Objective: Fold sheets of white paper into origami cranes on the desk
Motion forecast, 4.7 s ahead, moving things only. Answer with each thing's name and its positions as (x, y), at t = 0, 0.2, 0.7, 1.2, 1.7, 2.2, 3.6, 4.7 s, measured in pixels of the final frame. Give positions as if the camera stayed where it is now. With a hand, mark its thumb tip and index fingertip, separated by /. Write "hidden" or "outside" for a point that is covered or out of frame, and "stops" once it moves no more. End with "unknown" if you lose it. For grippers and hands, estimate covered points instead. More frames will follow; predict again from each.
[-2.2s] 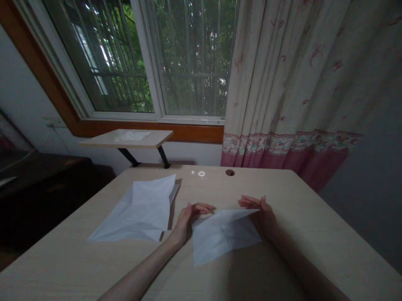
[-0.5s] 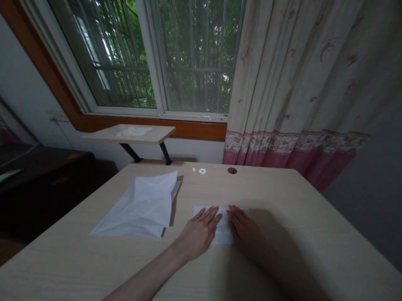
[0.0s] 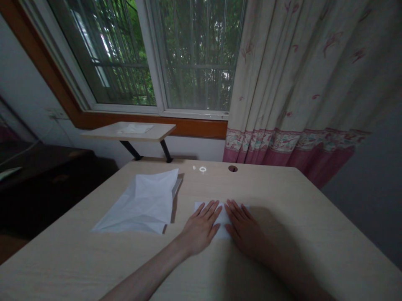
left hand: (220, 226)/(223, 208) (221, 225)/(225, 207) (221, 226)/(224, 208) (221, 226)/(219, 204) (222, 226)/(220, 206) (220, 222)/(211, 200) (210, 214)/(215, 210) (202, 206)/(209, 196)
right hand: (229, 227)/(225, 208) (229, 226)/(224, 208) (227, 225)/(224, 207) (227, 226)/(225, 206) (227, 224)/(233, 202) (234, 223)/(233, 199) (241, 215)/(232, 207) (246, 211)/(237, 199)

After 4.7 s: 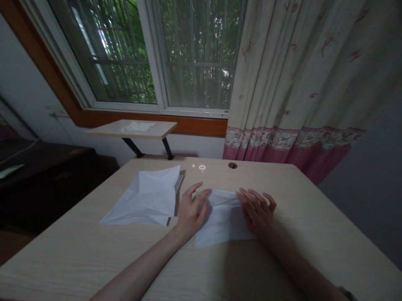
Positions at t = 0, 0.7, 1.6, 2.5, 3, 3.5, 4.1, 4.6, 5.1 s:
white square paper sheet: (225, 216) (224, 211) (226, 210) (227, 210) (227, 211) (217, 213) (209, 214) (212, 212) (218, 212)
left hand: (204, 200)/(210, 191) (206, 204)/(214, 186) (221, 223)/(222, 202) (223, 236)/(224, 205) (221, 218)/(219, 193) (197, 195)/(199, 178) (196, 190)/(197, 177) (202, 200)/(210, 191) (214, 213)/(218, 203)
right hand: (245, 205)/(237, 193) (244, 202)/(235, 187) (240, 204)/(245, 192) (245, 197)/(240, 187) (247, 199)/(235, 193) unknown

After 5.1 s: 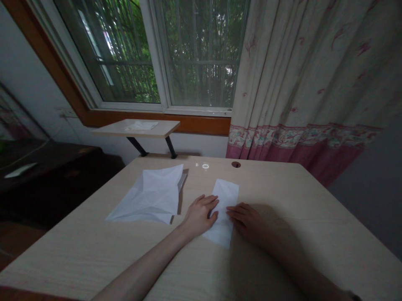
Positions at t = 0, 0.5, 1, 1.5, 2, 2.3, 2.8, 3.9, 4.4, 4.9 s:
white square paper sheet: (222, 212) (224, 208) (225, 206) (226, 206) (226, 204) (225, 204) (222, 194) (223, 194) (224, 193) (225, 191)
left hand: (217, 213)/(221, 202) (216, 208)/(220, 202) (223, 216)/(221, 202) (225, 224)/(227, 205) (225, 222)/(222, 199) (225, 221)/(219, 196) (218, 210)/(212, 191) (218, 209)/(211, 193) (216, 208)/(214, 192) (209, 203)/(220, 193)
right hand: (235, 218)/(225, 215) (236, 219)/(228, 219) (237, 214)/(230, 202) (236, 213)/(231, 200) (236, 211)/(237, 197) (237, 210)/(237, 197) (240, 209)/(235, 197) (237, 210)/(233, 199) (238, 210)/(234, 199) (243, 204)/(240, 188)

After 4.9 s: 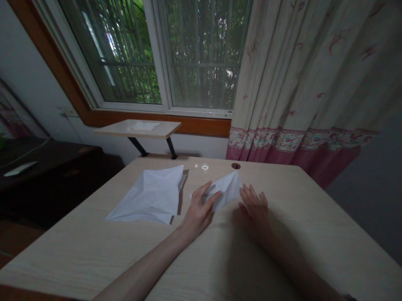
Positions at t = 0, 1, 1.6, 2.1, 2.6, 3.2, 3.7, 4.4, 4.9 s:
white square paper sheet: (225, 192) (224, 198) (227, 212) (224, 212) (224, 212) (226, 213) (226, 213) (227, 215) (230, 219)
left hand: (209, 204)/(220, 194) (211, 221)/(226, 213) (219, 207)/(220, 199) (211, 205)/(210, 189) (209, 204)/(210, 189) (208, 204)/(209, 186) (207, 204)/(211, 194) (208, 206)/(208, 183) (211, 199)/(211, 186)
right hand: (242, 205)/(239, 190) (245, 207)/(238, 193) (248, 204)/(240, 198) (238, 210)/(233, 205) (240, 209)/(236, 205) (238, 203)/(242, 195) (238, 203)/(243, 196) (240, 201)/(246, 186) (253, 200)/(241, 198)

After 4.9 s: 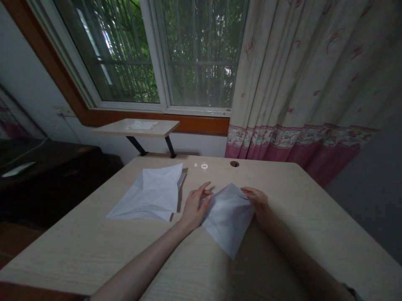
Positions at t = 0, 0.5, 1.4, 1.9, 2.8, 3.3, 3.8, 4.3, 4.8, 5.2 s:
white square paper sheet: (229, 216) (229, 223) (227, 228) (224, 219) (225, 215) stops
left hand: (210, 196)/(210, 184) (205, 193)/(213, 193) (214, 205)/(219, 203) (213, 207)/(220, 204) (222, 216)/(223, 200) (222, 217)/(220, 198) (220, 231)/(221, 198) (223, 237)/(224, 200) (222, 233)/(225, 200) (223, 228)/(224, 199)
right hand: (252, 197)/(239, 195) (255, 196)/(241, 202) (235, 217)/(225, 212) (232, 218)/(224, 204) (229, 216)/(228, 198) (229, 219)/(229, 197) (231, 216)/(230, 198) (232, 226)/(229, 200) (237, 241)/(229, 200) (237, 239)/(230, 199)

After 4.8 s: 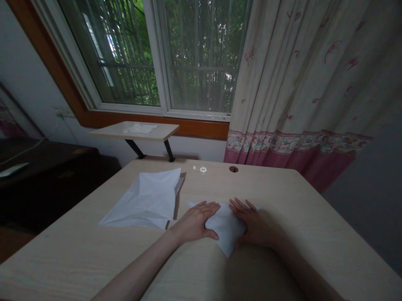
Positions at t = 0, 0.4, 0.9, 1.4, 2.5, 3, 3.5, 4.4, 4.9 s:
white square paper sheet: (225, 223) (225, 223) (225, 224) (225, 221) (223, 216) (223, 213) (224, 213) (230, 215) (231, 216)
left hand: (220, 242)/(223, 207) (221, 236)/(222, 206) (221, 227)/(220, 205) (217, 228)/(219, 202) (203, 202)/(208, 195) (208, 208)/(212, 197) (214, 217)/(215, 200) (221, 231)/(224, 210) (221, 236)/(226, 214)
right hand: (235, 250)/(227, 206) (235, 249)/(228, 206) (232, 244)/(228, 205) (234, 232)/(229, 207) (242, 207)/(236, 198) (238, 211)/(235, 195) (239, 210)/(239, 193) (242, 203)/(254, 194) (249, 200)/(253, 189)

